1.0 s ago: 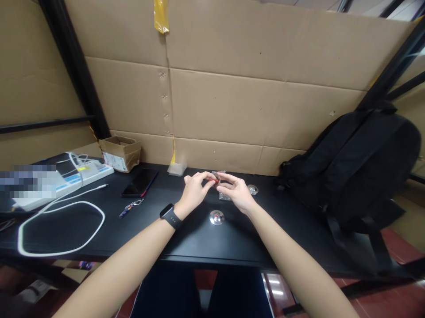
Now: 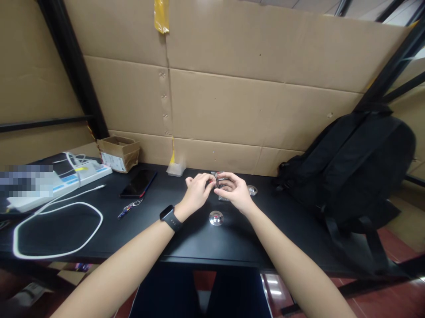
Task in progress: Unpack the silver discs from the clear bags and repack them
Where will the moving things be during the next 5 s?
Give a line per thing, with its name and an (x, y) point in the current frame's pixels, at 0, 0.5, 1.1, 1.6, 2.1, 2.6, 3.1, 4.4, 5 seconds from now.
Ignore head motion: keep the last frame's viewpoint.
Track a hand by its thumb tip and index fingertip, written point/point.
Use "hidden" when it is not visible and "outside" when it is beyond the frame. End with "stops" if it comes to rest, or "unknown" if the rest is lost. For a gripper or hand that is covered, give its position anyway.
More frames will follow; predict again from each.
silver disc: (217, 181) (216, 181) (216, 181) (217, 182) (215, 180) (217, 189) (225, 193) (224, 186) (224, 185)
silver disc: (216, 218) (216, 218) (216, 218) (216, 218) (216, 218) (216, 218) (218, 220) (219, 187) (220, 186)
small red piece: (216, 182) hidden hidden hidden hidden hidden hidden (224, 184) (224, 183)
left hand: (213, 182)/(215, 183) (212, 182)/(214, 182) (212, 182)/(215, 182) (214, 182)/(215, 183) (219, 182)/(218, 185) (214, 186)/(215, 184) (220, 224)/(221, 219) (221, 188)/(219, 189) (220, 187)/(219, 188)
right hand: (217, 191)/(219, 177) (216, 191)/(218, 178) (215, 191)/(219, 179) (215, 192)/(219, 180) (219, 187)/(218, 182) (223, 191)/(221, 193) (229, 195)/(229, 197) (229, 180)/(228, 181) (225, 183)/(225, 184)

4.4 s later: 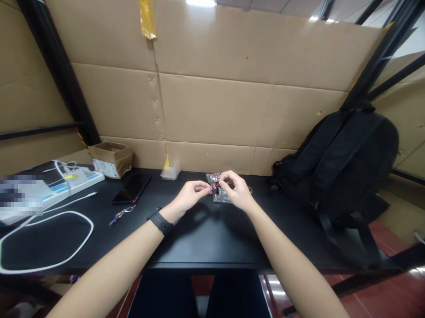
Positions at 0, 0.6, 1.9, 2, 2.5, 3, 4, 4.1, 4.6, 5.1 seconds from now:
silver disc: (216, 187) (216, 187) (237, 178) (238, 178) (236, 183) (234, 198) (224, 200) (222, 197) (219, 195) hidden
clear plastic bag: (221, 198) (221, 198) (224, 195) (228, 197) (231, 206) (221, 199) (217, 198) (216, 197) (215, 196) (222, 198)
small red piece: (216, 185) (216, 185) (230, 179) (231, 179) (232, 188) hidden hidden hidden hidden hidden
left hand: (213, 189)/(212, 191) (213, 189)/(212, 190) (217, 204)/(216, 188) (218, 208)/(222, 193) (229, 222)/(234, 212) (225, 218)/(230, 209) (225, 221)/(231, 210) (224, 221)/(230, 209) (218, 216)/(225, 210) (218, 203)/(219, 202)
right hand: (221, 181)/(220, 183) (217, 184)/(217, 185) (233, 183)/(231, 172) (235, 184)/(232, 173) (236, 192)/(231, 179) (237, 208)/(231, 201) (225, 203)/(226, 198) (223, 201)/(225, 195) (223, 199)/(221, 193) (232, 204)/(226, 203)

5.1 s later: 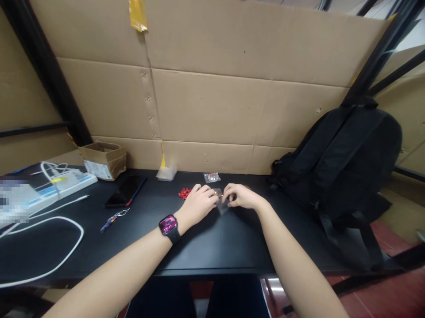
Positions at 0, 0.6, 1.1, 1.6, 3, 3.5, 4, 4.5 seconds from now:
clear plastic bag: (220, 200) (213, 192) (214, 199) (214, 198) (215, 177) (209, 178) (202, 177) (197, 175)
clear bag with silver discs: (212, 178) (212, 178) (212, 178) (212, 178) (189, 177) (187, 176) (183, 175) (182, 174)
left hand: (216, 205)/(217, 204) (205, 197)/(208, 185) (210, 201)/(211, 205) (208, 204)/(211, 202) (174, 184)/(177, 183) (194, 185)/(194, 184) (193, 181)/(192, 182) (191, 178)/(192, 179)
right hand: (230, 206)/(224, 205) (223, 197)/(221, 188) (220, 196)/(215, 198) (220, 201)/(215, 199) (189, 181)/(193, 180) (214, 184)/(210, 177) (208, 180)/(206, 178) (204, 179)/(201, 176)

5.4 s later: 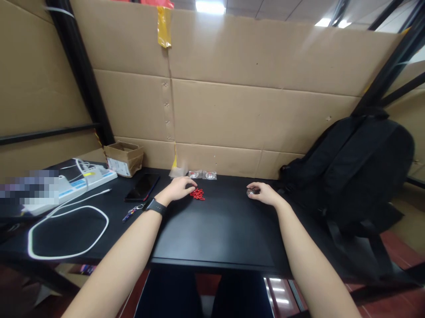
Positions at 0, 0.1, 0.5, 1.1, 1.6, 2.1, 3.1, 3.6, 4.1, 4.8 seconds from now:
silver disc: (252, 190) (253, 190) (253, 191) (253, 191) (253, 189) (237, 187) (218, 188) stops
left hand: (196, 187)/(197, 186) (196, 192)/(198, 189) (200, 199)/(200, 197) (207, 191)/(206, 192) (210, 191)/(213, 192) (215, 195)/(216, 194) (216, 189)/(217, 191) stops
right hand: (250, 196)/(247, 189) (250, 197)/(247, 189) (252, 197)/(248, 190) (252, 197)/(249, 190) (252, 197)/(249, 190) (236, 194)/(234, 185) (216, 197)/(218, 183) stops

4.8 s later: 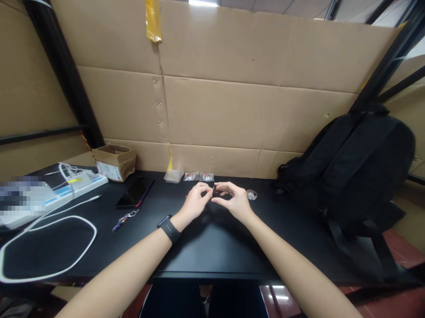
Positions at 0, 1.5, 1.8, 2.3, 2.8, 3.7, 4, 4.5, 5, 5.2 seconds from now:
silver disc: (214, 191) (214, 204) (217, 206) (226, 200) (228, 200) (230, 200) stops
small red piece: (213, 190) (218, 203) (220, 202) (228, 197) stops
clear plastic bag: hidden hidden hidden hidden hidden (156, 169) (210, 180) (212, 182) (223, 187) (224, 186)
left hand: (213, 192)/(215, 197) (219, 210)/(216, 202) (218, 212)/(218, 203) (178, 176)/(181, 170) (170, 178)/(176, 171) (159, 168)/(157, 164) (210, 189)/(217, 182) (215, 199)/(220, 184) (221, 200)/(223, 196) (218, 192)/(224, 186)
right hand: (213, 201)/(216, 188) (222, 198)/(221, 199) (224, 196)/(224, 199) (232, 193)/(232, 196) (234, 193)/(234, 196) (237, 194)/(236, 196) (236, 196)/(236, 199) (253, 197)/(248, 189) stops

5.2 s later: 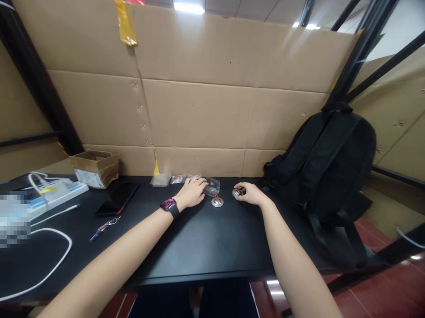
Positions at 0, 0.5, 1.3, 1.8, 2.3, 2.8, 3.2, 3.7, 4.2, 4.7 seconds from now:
silver disc: (217, 202) (218, 202) (208, 211) stops
small red piece: (216, 198) (218, 198) (208, 209) (208, 209) (208, 209) (208, 209) (208, 209) (208, 209) hidden hidden
silver disc: (238, 192) (237, 192) (239, 191) (236, 191) (237, 192) (237, 191) (210, 186) (201, 191) (201, 191) (199, 195)
small red piece: hidden hidden hidden hidden hidden (186, 192) (196, 189) (197, 192) stops
left hand: (203, 193)/(210, 186) (219, 201)/(221, 200) (175, 206)/(183, 192) (183, 200)/(181, 199) (183, 199)/(181, 201) (184, 193)/(183, 195) (197, 194)/(197, 189) (199, 194)/(199, 191) (199, 196)/(199, 193) (199, 196)/(198, 196)
right hand: (238, 199)/(234, 189) (239, 198)/(235, 190) (237, 199)/(233, 187) (235, 196)/(231, 188) (238, 197)/(232, 188) (238, 198)/(233, 189) (210, 195)/(209, 180) (200, 201)/(200, 185) stops

